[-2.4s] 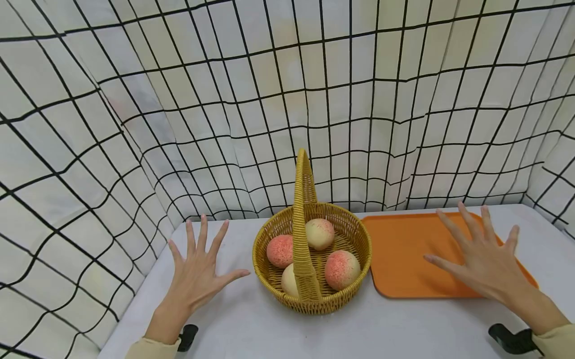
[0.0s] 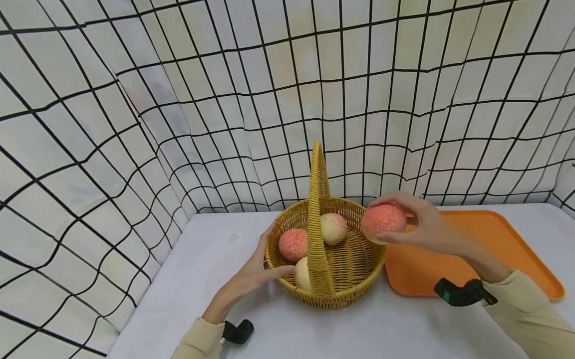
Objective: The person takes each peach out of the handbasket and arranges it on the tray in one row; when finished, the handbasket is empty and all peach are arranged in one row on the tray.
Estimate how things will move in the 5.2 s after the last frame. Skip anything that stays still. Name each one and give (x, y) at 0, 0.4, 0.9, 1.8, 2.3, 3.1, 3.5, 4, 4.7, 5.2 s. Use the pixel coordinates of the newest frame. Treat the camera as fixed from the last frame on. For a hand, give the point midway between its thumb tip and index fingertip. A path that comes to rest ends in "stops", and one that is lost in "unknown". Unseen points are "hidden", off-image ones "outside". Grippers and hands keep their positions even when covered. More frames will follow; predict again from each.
pink and cream peach: (384, 223) (414, 220) (408, 237) (414, 248) (404, 235) stops
right hand: (363, 223) (393, 220) (385, 235) (390, 246) (379, 233) (379, 232) (379, 234) (368, 219) (287, 275) (296, 277)

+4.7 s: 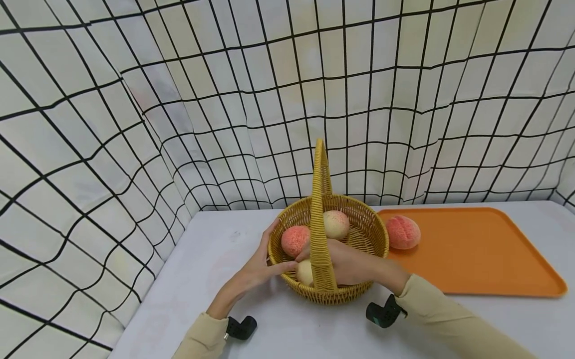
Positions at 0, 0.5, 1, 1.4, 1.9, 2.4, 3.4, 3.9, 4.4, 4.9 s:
cream and pink peach: (312, 271) (323, 271) (332, 268) (367, 242) (446, 213) (439, 224) (438, 232) stops
right hand: (290, 271) (299, 273) (311, 272) (346, 240) (428, 208) (418, 218) (417, 215) (346, 208) (321, 217) (314, 229)

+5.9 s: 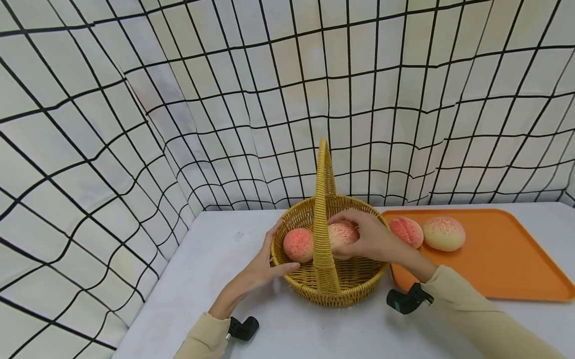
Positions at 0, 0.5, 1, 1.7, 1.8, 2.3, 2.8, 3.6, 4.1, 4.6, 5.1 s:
cream and pink peach: (341, 239) (429, 210) (500, 220) (485, 236) stops
right hand: (319, 237) (405, 206) (473, 212) (465, 233) (464, 233) (456, 228) (394, 199) (285, 243) (279, 245) unknown

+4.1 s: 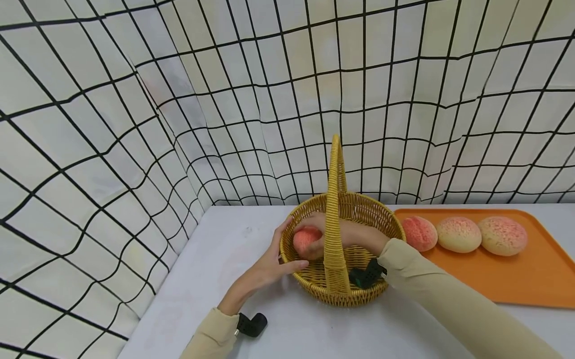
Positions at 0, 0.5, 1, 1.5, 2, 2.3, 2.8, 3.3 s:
pink and cream peach: (308, 242) (310, 239) (312, 236) (370, 207) (533, 205) (557, 229) hidden hidden

